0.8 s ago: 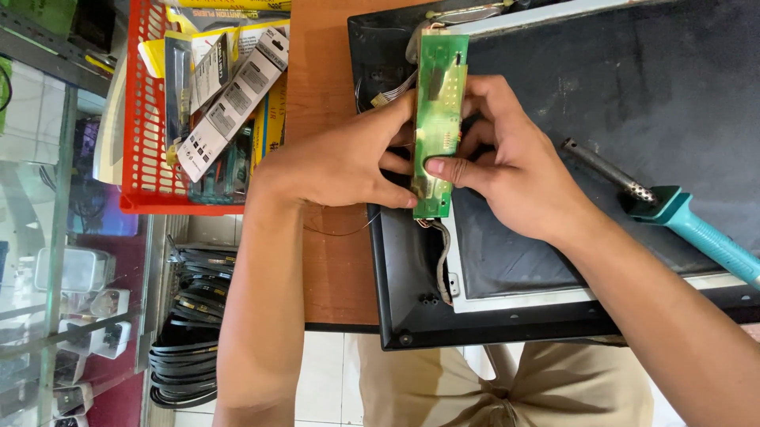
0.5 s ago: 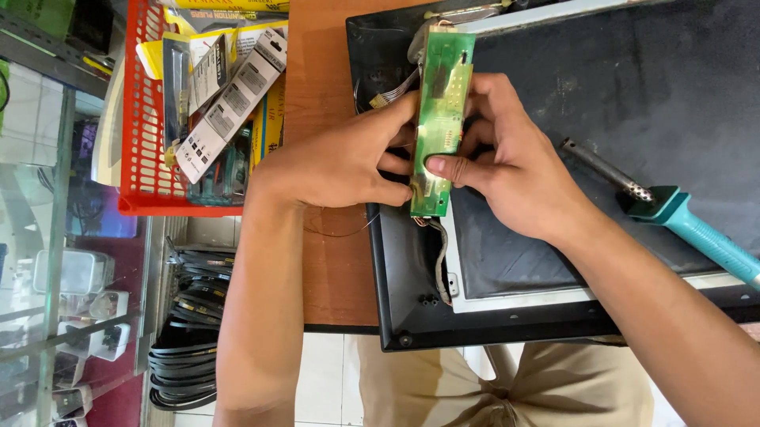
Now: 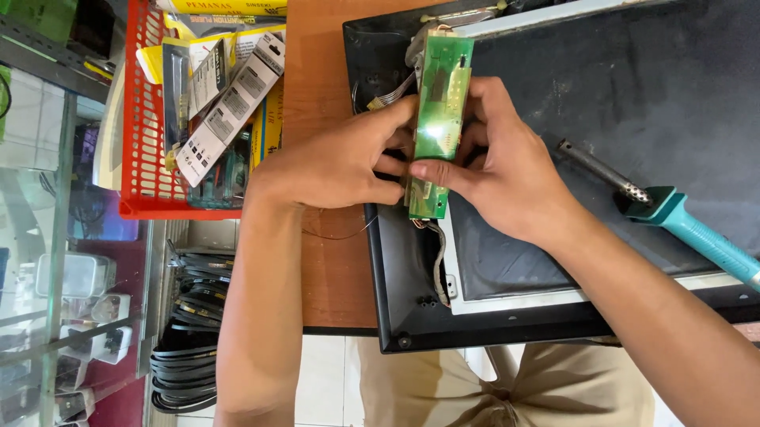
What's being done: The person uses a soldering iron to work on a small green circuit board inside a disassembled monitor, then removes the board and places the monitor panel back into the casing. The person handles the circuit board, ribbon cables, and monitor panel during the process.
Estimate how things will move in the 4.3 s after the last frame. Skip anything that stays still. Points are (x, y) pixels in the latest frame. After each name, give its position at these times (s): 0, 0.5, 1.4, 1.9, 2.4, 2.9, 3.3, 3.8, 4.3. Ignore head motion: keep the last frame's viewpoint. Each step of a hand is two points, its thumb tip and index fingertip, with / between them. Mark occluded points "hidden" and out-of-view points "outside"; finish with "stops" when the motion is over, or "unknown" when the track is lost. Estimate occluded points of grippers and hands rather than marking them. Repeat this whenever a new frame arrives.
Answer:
green circuit board: (438, 128) (437, 130) (436, 141) (437, 142) (437, 146) (438, 146) (440, 147) (439, 146) (447, 147)
thin solder wire: (334, 238) (333, 238) (330, 240) (332, 238) (332, 241) (330, 240) (331, 239) (337, 234) (401, 111)
left hand: (405, 196)/(452, 111) (421, 161)/(439, 137) (409, 163)/(445, 149) (420, 137)/(445, 143) (416, 134)/(439, 145) (404, 114)/(429, 125) (419, 117)/(433, 115) (415, 116)/(415, 70) (399, 123)/(430, 122)
right hand: (416, 170)/(446, 103) (416, 172)/(437, 109) (425, 142)/(441, 115) (432, 129)/(443, 123) (434, 133)/(443, 127) (442, 132)/(442, 130) (415, 155)/(469, 71) (484, 140)/(484, 56) (472, 135)/(488, 58)

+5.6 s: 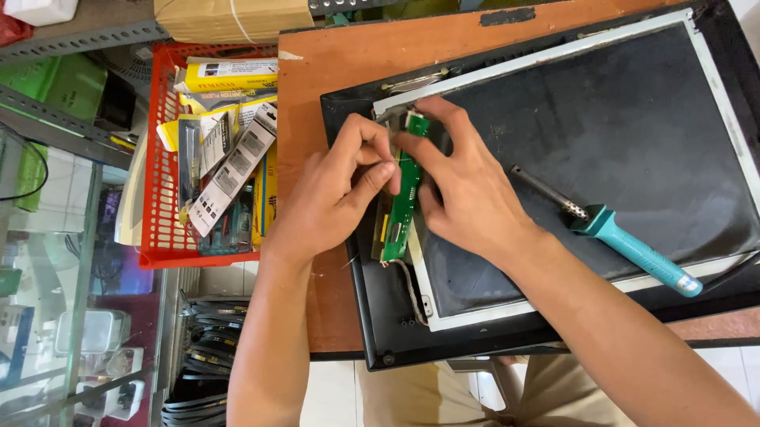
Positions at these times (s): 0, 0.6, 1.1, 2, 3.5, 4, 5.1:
green circuit board: (405, 189) (385, 193) (384, 193) (379, 191) (389, 176) (395, 172) (407, 212)
thin solder wire: (392, 164) (408, 152) (390, 149) (324, 256) (346, 190) (346, 198) hidden
left hand: (393, 165)/(379, 164) (382, 155)/(380, 160) (347, 151)/(351, 138) (379, 147)/(380, 154) (340, 107)/(358, 116) (349, 120)/(364, 126) (425, 167)/(422, 174)
right hand: (429, 173)/(400, 140) (442, 144)/(432, 151) (448, 142)/(436, 153) (416, 208)/(390, 215) (411, 213)/(414, 213) (396, 247)/(420, 191) (419, 250)/(433, 214)

